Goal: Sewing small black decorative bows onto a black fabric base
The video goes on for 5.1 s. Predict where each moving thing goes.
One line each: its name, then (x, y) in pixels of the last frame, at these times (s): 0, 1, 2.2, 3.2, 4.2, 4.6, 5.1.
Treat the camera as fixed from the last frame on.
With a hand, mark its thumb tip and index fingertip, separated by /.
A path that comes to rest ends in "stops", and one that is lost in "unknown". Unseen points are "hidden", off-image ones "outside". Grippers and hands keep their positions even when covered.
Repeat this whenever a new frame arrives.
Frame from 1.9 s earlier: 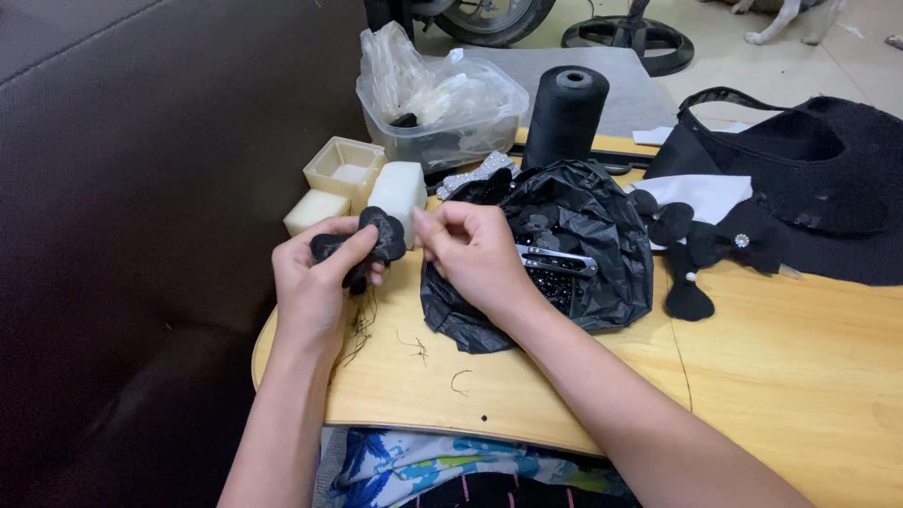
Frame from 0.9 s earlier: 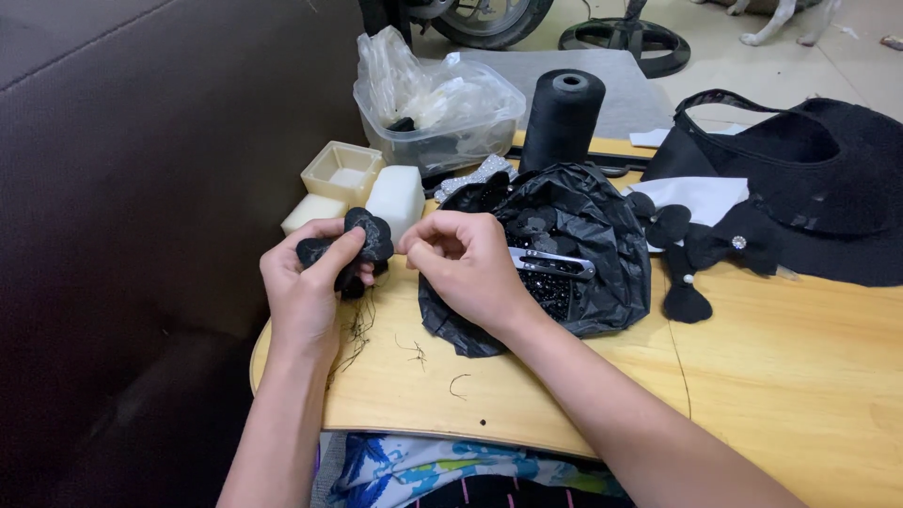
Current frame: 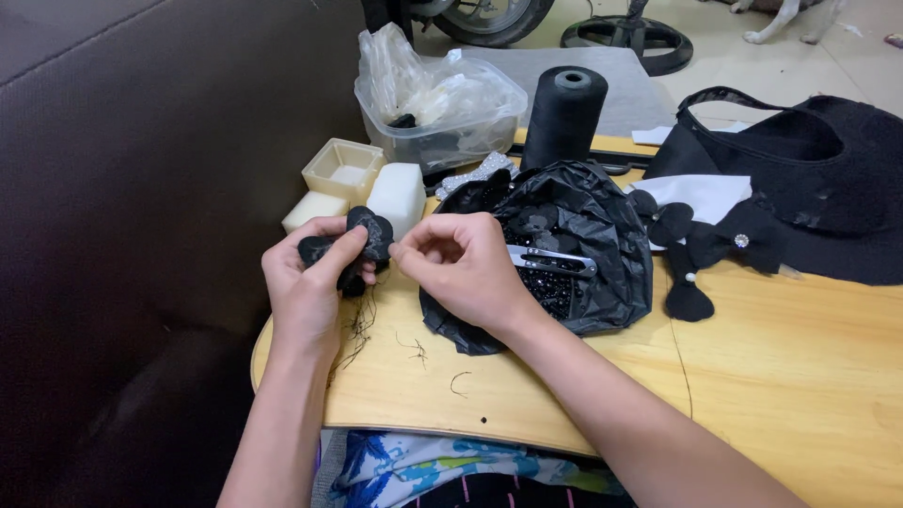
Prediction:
right hand: (406, 257)/(397, 260) (417, 246)/(412, 253) (386, 264)/(391, 268) (400, 256)/(387, 252) (396, 261)/(388, 262) (408, 236)/(408, 221) (390, 261)/(396, 263)

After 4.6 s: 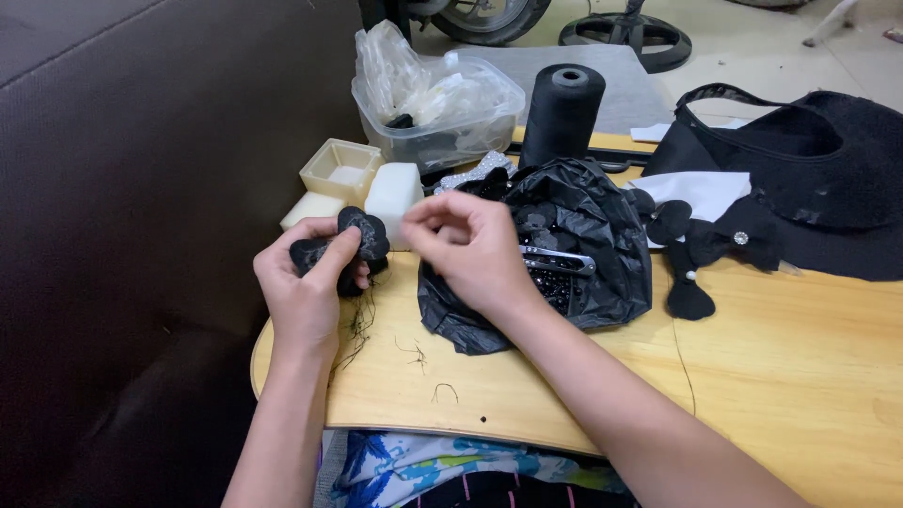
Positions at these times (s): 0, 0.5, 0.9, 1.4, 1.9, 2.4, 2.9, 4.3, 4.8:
black fabric bow: (341, 248) (348, 250) (350, 250) (352, 251) (355, 254) (356, 255) (359, 257) (364, 262) (368, 268)
left hand: (352, 231)/(356, 231) (363, 234)/(364, 234) (362, 238)/(366, 236) (368, 242)/(373, 237) (369, 247)/(376, 245) (371, 246)/(381, 244) (371, 249)/(381, 247) (380, 257)/(389, 255) (388, 260)/(395, 256)
right hand: (405, 234)/(406, 220) (388, 260)/(393, 262) (402, 262)/(384, 254) (416, 230)/(411, 213) (397, 248)/(394, 249) (403, 243)/(398, 249) (423, 223)/(419, 229) (446, 187)/(433, 231) (393, 239)/(391, 241)

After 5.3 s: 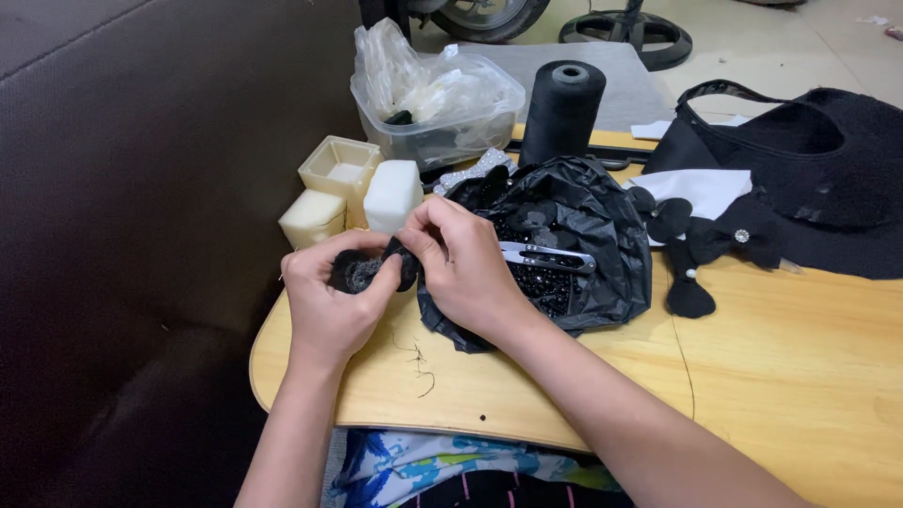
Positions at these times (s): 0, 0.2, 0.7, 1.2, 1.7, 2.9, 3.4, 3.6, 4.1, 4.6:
black fabric bow: (372, 268) (374, 267) (348, 254) (349, 261) (358, 248) (358, 247) (352, 247) (358, 251) stops
left hand: (391, 259)/(396, 258) (391, 257)/(396, 257) (362, 241)/(371, 243) (360, 244)/(371, 250) (351, 238)/(365, 234) (355, 243)/(368, 235) (350, 241)/(361, 233) (359, 248)/(371, 238) (352, 246)/(365, 236) (360, 250)/(371, 241)
right hand: (404, 227)/(407, 247) (407, 225)/(413, 245) (438, 202)/(429, 238) (386, 244)/(390, 251) (413, 218)/(406, 238) (413, 245)/(413, 256) (398, 249)/(403, 260) (402, 249)/(404, 261) (413, 246)/(418, 259) (401, 252)/(406, 268)

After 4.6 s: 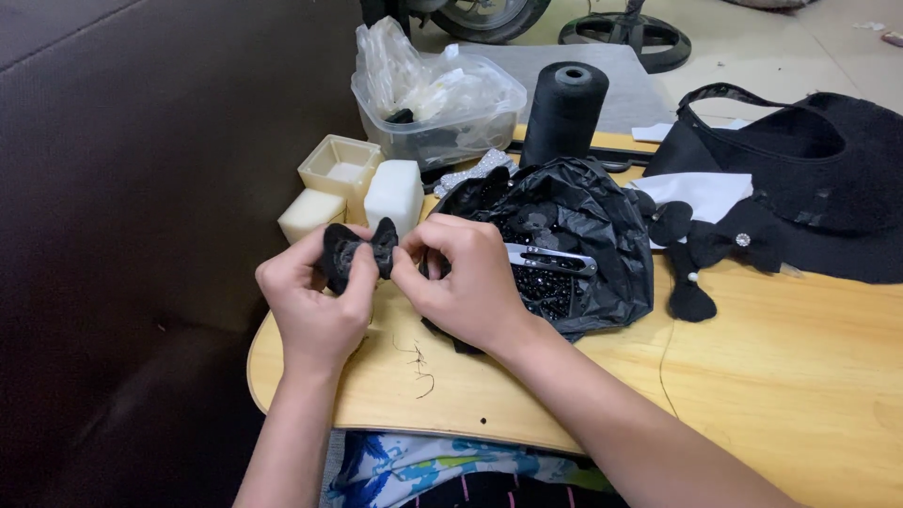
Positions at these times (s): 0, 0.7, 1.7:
left hand: (360, 250)/(372, 241) (350, 248)/(364, 241) (355, 228)/(365, 225)
right hand: (402, 252)/(406, 268) (420, 247)/(426, 264) (395, 249)/(390, 258)

